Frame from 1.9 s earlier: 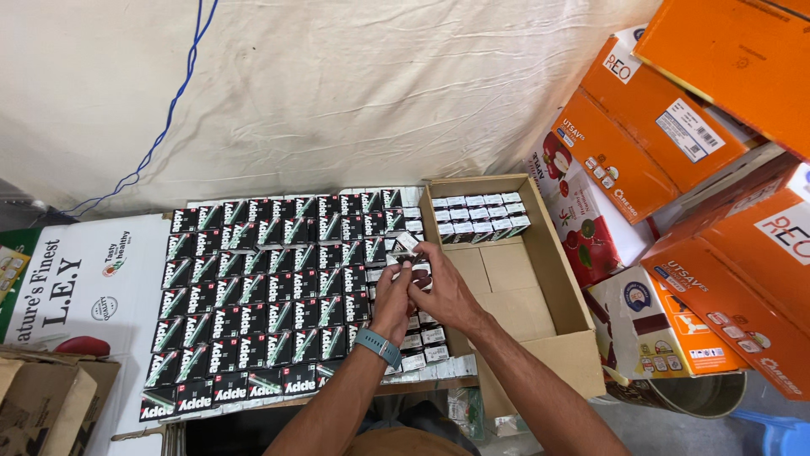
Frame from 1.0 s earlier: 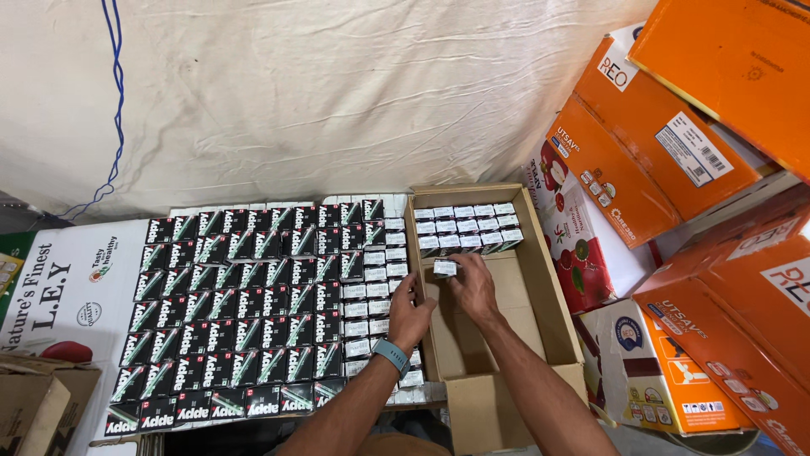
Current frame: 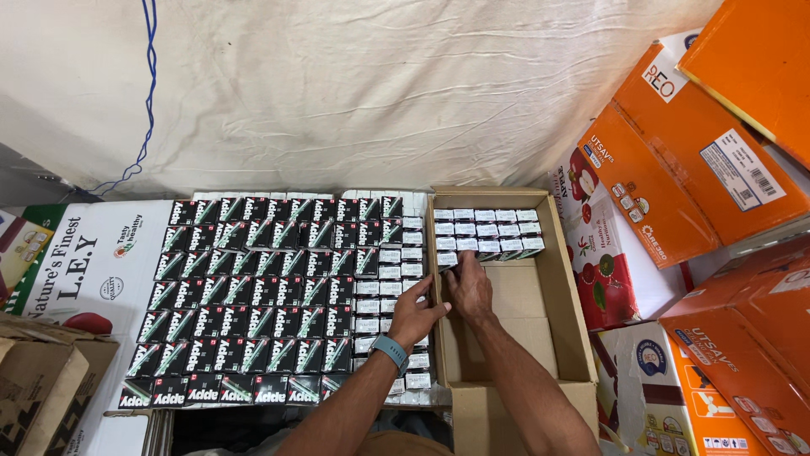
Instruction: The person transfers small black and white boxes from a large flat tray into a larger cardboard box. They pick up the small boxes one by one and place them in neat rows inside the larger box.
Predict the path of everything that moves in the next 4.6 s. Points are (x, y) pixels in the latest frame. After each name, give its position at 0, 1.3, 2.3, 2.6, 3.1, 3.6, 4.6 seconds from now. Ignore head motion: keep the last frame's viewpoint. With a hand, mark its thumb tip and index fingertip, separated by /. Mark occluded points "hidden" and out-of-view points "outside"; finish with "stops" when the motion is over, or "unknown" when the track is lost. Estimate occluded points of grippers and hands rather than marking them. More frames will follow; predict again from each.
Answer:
small black and white drink carton: (367, 261) (367, 261) (371, 267) (376, 275) (394, 272) (447, 270) (484, 277)
left hand: (449, 307)/(430, 277) (352, 285)/(368, 283) (347, 276)/(363, 283) (354, 281)/(368, 286) (375, 275)/(390, 282) (431, 273)/(435, 274) (469, 267)/(468, 277)
right hand: (449, 274)/(457, 262) (368, 283)/(366, 254) (361, 288)/(367, 256) (359, 297)/(367, 264) (385, 292)/(391, 270) (458, 293)/(454, 262) (491, 293)/(492, 267)

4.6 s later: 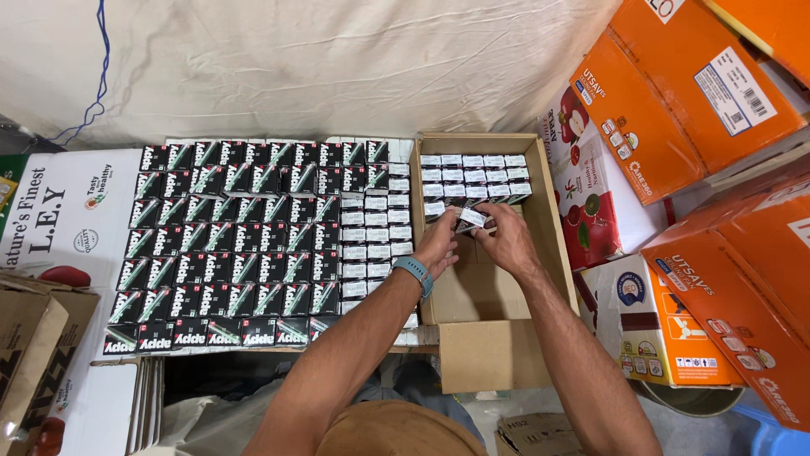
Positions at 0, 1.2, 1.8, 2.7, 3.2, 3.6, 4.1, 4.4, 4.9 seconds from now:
small black and white drink carton: (470, 220) (453, 211) stops
small black and white drink carton: (377, 177) (377, 177) (377, 177) (377, 177) (375, 178) (377, 194) (420, 201) (461, 210) (486, 228)
left hand: (454, 206)/(454, 219) (443, 196)/(436, 205) (443, 193)/(436, 202) (374, 192)/(378, 195) (354, 190)/(362, 198) (362, 198)/(365, 202) (400, 211)/(404, 206) (436, 211)/(442, 213) (455, 211)/(463, 228)
right hand: (476, 233)/(478, 208) (459, 224)/(462, 206) (460, 227)/(467, 197) (391, 195)/(392, 174) (371, 195)/(374, 165) (375, 210)/(377, 180) (407, 220)/(420, 185) (471, 220)/(476, 179) (495, 236)/(500, 210)

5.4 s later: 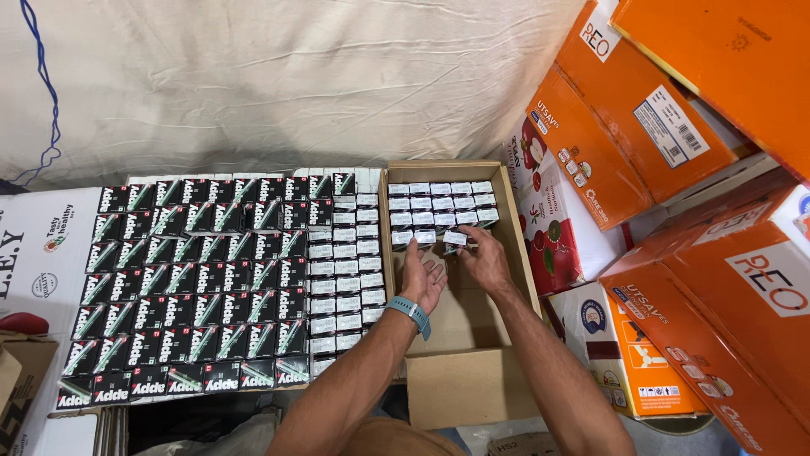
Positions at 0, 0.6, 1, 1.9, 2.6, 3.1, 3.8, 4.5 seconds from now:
left hand: (413, 237)/(420, 254) (400, 231)/(412, 245) (398, 231)/(411, 240) (316, 235)/(329, 230) (295, 233)/(307, 239) (282, 213)/(298, 220) (286, 215)/(307, 220) (297, 230)/(317, 234)
right hand: (459, 252)/(459, 227) (450, 246)/(450, 228) (443, 247)/(448, 227) (355, 239)/(352, 218) (326, 244)/(319, 213) (315, 231)/(308, 192) (313, 226)/(306, 208) (320, 242)/(312, 205)

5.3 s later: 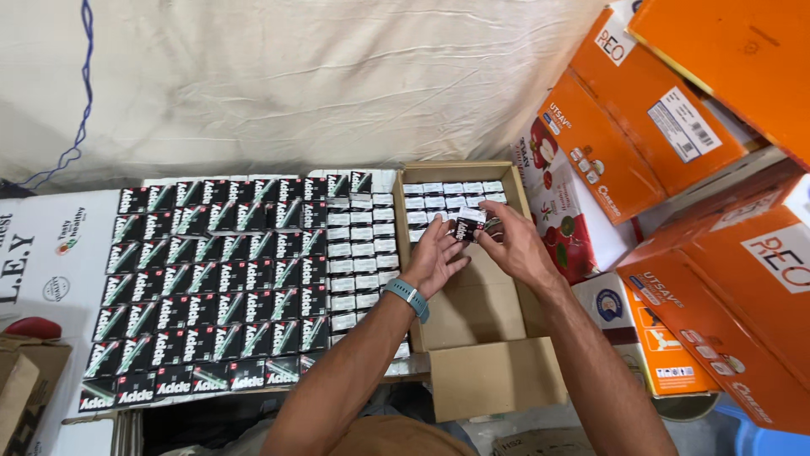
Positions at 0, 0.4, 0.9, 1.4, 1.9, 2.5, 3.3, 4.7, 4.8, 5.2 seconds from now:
small black and white drink carton: (468, 224) (486, 233) (480, 230) stops
small black and white drink carton: (361, 182) (361, 182) (361, 182) (361, 182) (361, 182) (361, 182) (356, 184) (490, 246) (494, 244) (501, 237)
left hand: (440, 215)/(454, 222) (459, 223)/(451, 238) (451, 213)/(449, 227) (446, 217)/(460, 230) (432, 220)/(450, 231) (351, 215)/(363, 215) (338, 195)/(351, 201) (488, 255)/(476, 240) (492, 255)/(484, 240) (476, 229)/(474, 246)
right hand: (479, 237)/(479, 209) (505, 242)/(492, 224) (486, 241)/(484, 223) (482, 241)/(494, 226) (494, 245)/(500, 232) (382, 203)/(382, 186) (353, 198)/(352, 165) (489, 255)/(483, 231) (493, 251)/(488, 231) (512, 238)/(507, 229)

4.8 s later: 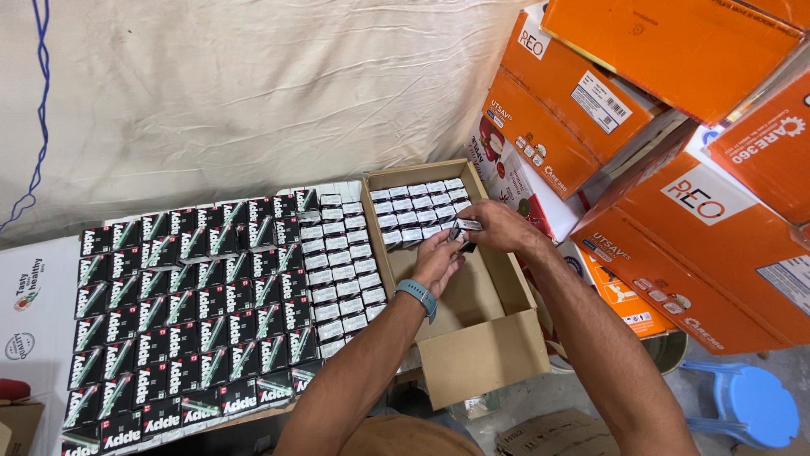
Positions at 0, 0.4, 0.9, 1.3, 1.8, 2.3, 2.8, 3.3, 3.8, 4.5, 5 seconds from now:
small black and white drink carton: (306, 200) (306, 200) (306, 200) (306, 200) (306, 200) (306, 200) (306, 200) (306, 203) (320, 206) (408, 251) (392, 248)
left hand: (463, 241)/(454, 229) (444, 221)/(446, 239) (436, 211)/(447, 234) (433, 214)/(447, 235) (450, 222)/(455, 235) (402, 253)/(401, 245) (309, 238)/(305, 237) (274, 203)/(282, 209) (300, 209)/(299, 212) (388, 266)/(368, 244) (391, 269)/(375, 249)
right hand: (462, 236)/(455, 218) (479, 226)/(473, 218) (471, 219)/(463, 213) (467, 215)/(459, 209) (469, 223)/(460, 214) (431, 235)/(428, 220) (330, 226)/(324, 207) (298, 214)/(303, 178) (318, 224)/(318, 191) (414, 259)/(408, 238) (394, 257)/(393, 247)

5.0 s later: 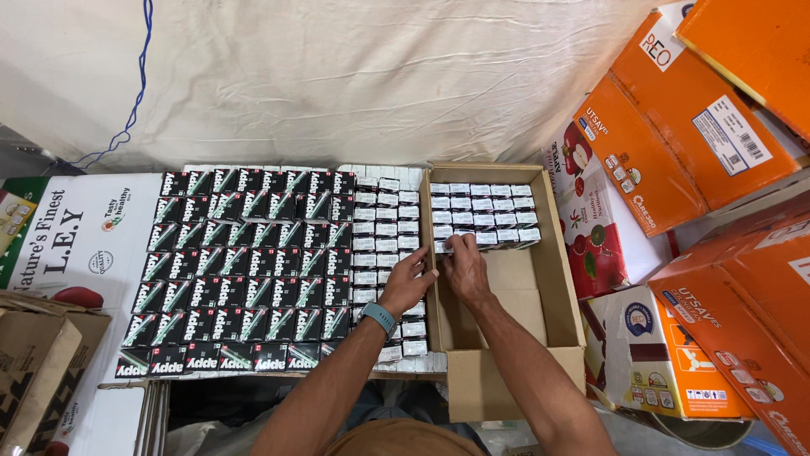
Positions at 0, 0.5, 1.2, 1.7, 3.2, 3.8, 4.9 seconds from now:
small black and white drink carton: (330, 352) (330, 352) hidden hidden (445, 306) (479, 256) (469, 247)
left hand: (440, 272)/(427, 246) (439, 274)/(427, 252) (391, 278)/(382, 254) (351, 332)/(355, 312) (437, 325)/(435, 294) (494, 286)/(474, 255) (486, 280)/(474, 253)
right hand: (445, 257)/(446, 247) (445, 263)/(453, 259) (439, 258)/(449, 259) (383, 335)/(377, 321) (451, 324)/(467, 283) (480, 269)/(484, 247) (476, 261)/(489, 250)

